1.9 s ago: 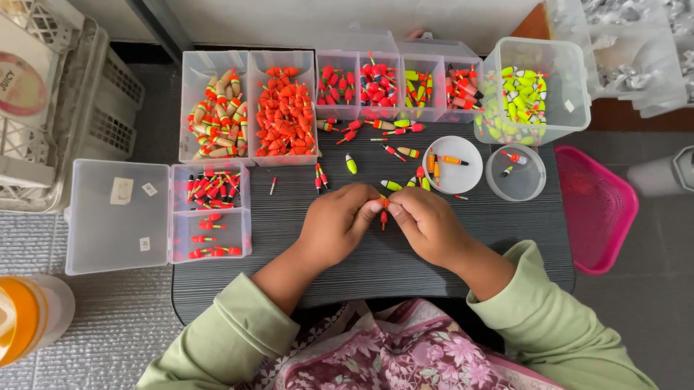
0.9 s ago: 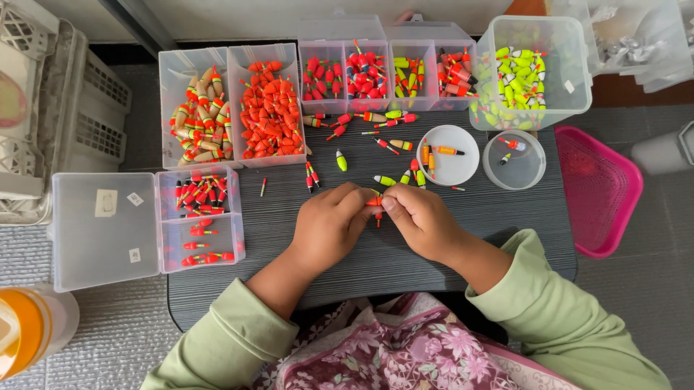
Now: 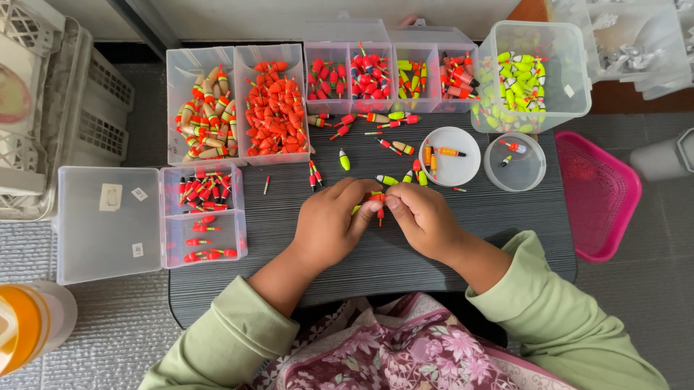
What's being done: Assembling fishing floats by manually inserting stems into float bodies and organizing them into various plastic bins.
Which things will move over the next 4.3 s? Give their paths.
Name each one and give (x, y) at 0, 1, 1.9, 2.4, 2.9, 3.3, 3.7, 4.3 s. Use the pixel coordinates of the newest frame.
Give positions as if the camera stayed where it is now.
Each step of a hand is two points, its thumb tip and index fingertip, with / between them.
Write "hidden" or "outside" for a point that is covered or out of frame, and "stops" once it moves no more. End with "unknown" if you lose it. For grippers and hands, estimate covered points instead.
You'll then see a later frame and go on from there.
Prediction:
orange float: (377, 197) (375, 196) (323, 142) hidden hidden hidden hidden hidden
red float with black base: (342, 131) (342, 131) (339, 131) (337, 131) (369, 184) stops
left hand: (377, 204)/(378, 191) (379, 204)/(377, 187) (337, 183)/(311, 151) (321, 180)/(287, 146) (353, 187)/(353, 181) (355, 185)/(356, 184) stops
right hand: (391, 193)/(385, 205) (391, 192)/(383, 205) (332, 133)/(339, 146) (341, 143)/(337, 127) (364, 190)/(358, 176) (368, 183)/(366, 180) stops

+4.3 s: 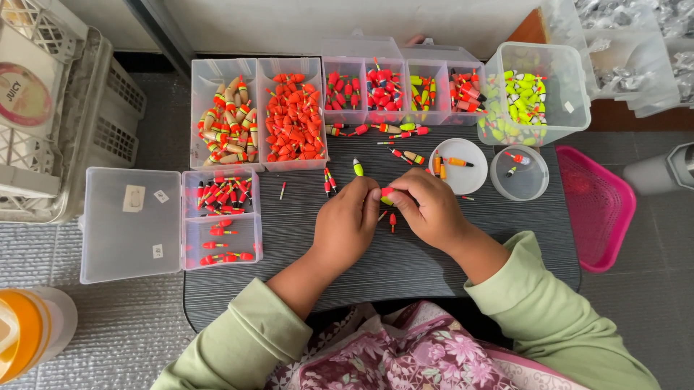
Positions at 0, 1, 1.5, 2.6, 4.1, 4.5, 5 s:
red float with black base: (360, 130) (360, 130) (360, 130) (360, 130) (359, 130) (373, 172) (387, 188)
left hand: (376, 191)/(377, 194) (375, 191)/(377, 194) (376, 192)/(379, 196) (372, 189)/(376, 196) (350, 179)/(346, 169) (364, 184)/(359, 171) (374, 190)/(377, 190)
right hand: (390, 190)/(388, 187) (387, 195)/(386, 181) (392, 193)/(389, 192) (385, 197)/(386, 183) (363, 139)/(357, 120) (382, 180)/(373, 166) (389, 188)/(387, 184)

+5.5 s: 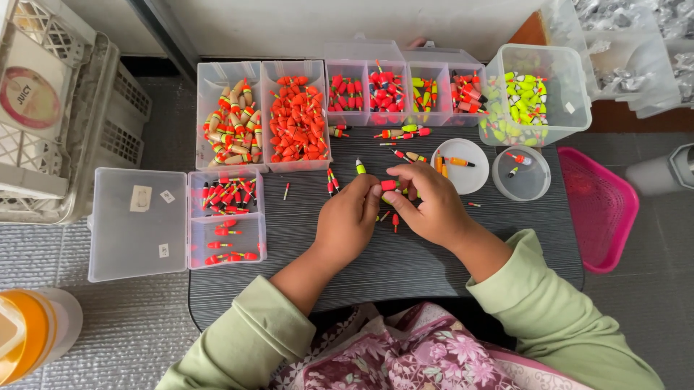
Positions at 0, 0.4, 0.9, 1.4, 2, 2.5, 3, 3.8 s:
red float with black base: (388, 185) (386, 184) (389, 190) (389, 188) (390, 189) (390, 189) (374, 151) hidden
tan striped wooden float: (337, 133) (337, 133) (337, 133) (337, 133) (337, 133) (337, 133) (337, 133) (353, 150)
left hand: (376, 188)/(379, 189) (373, 185)/(378, 191) (377, 188)/(382, 193) (375, 188)/(381, 193) (378, 189)/(383, 196) (376, 188)/(383, 199) (360, 180)/(366, 180) (354, 177)/(351, 178)
right hand: (388, 193)/(390, 173) (388, 193)/(387, 174) (391, 189)/(390, 185) (386, 193)/(388, 178) (391, 187)/(389, 181) (389, 193)/(390, 179) (378, 152)/(383, 150) (362, 160)/(368, 149)

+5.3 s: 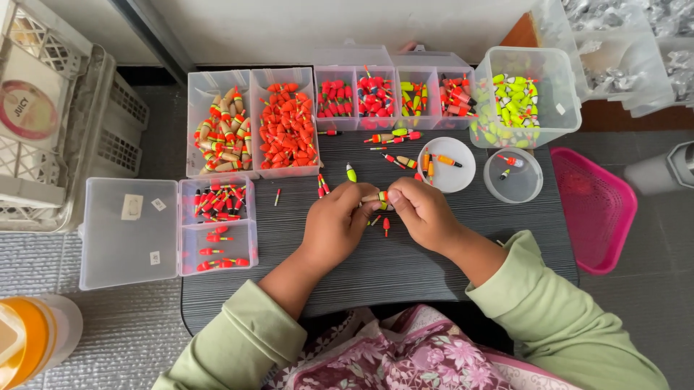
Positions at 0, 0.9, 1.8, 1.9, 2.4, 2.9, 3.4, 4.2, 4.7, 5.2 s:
tan striped wooden float: (375, 197) (375, 197) (380, 198) (378, 198) (380, 200) (393, 206) (406, 202) hidden hidden (411, 170)
left hand: (377, 205)/(375, 193) (378, 204)/(372, 194) (378, 202)/(377, 195) (378, 204)/(378, 191) (382, 207)/(379, 196) (389, 207)/(391, 194) (390, 204)/(395, 196) (349, 173)/(350, 176) (337, 164)/(335, 165) (391, 162)/(389, 153)
right hand: (394, 190)/(390, 204) (396, 189)/(393, 205) (394, 192)/(392, 205) (395, 190)/(393, 205) (397, 193)/(394, 207) (402, 197)/(401, 206) (409, 192)/(406, 201) (403, 195)/(400, 185) (403, 193)/(400, 183) (407, 181)/(411, 174)

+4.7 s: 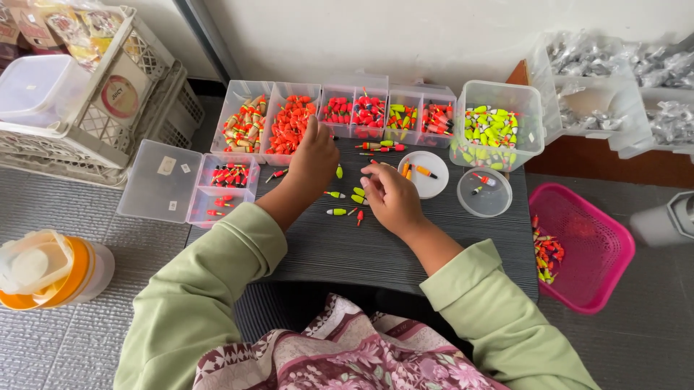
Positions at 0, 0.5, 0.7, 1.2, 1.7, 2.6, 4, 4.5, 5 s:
tan striped wooden float: hidden (367, 159) (362, 166) (345, 174) (344, 184) stops
left hand: (323, 157)/(321, 157) (354, 151)/(355, 145) (350, 163)/(353, 160) (340, 173)/(340, 168) (335, 180)/(339, 175) (335, 181)/(338, 179) (338, 184)/(339, 173) (335, 183)/(338, 181) (336, 187)/(338, 182)
right hand: (364, 180)/(363, 172) (370, 172)/(372, 165) (368, 172)/(369, 170) (359, 177)/(357, 183) (356, 184)/(355, 192) stops

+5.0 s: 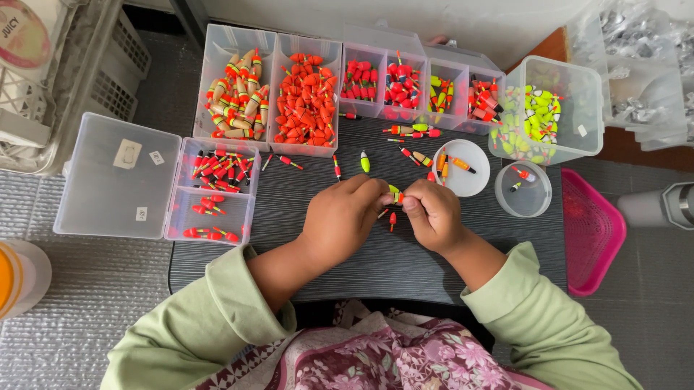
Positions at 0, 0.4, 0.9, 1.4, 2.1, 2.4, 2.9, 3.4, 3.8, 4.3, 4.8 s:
slim red float with stem: (288, 161) (288, 161) (288, 161) (288, 161) (311, 169) (331, 179) (367, 196) (405, 215) stops
left hand: (387, 199)/(386, 191) (389, 200)/(386, 191) (384, 197)/(384, 182) (404, 277)/(411, 274) (411, 304)/(418, 296) (393, 212)/(386, 192) (400, 217)/(396, 225) (402, 214)/(399, 213) (401, 210)/(398, 209) stops
right hand: (408, 195)/(403, 207) (414, 193)/(406, 203) (409, 187)/(405, 202) (286, 88)/(278, 68) (316, 172)/(327, 175) (403, 225)/(402, 213) (409, 229)/(406, 225) (418, 211)/(410, 222) stops

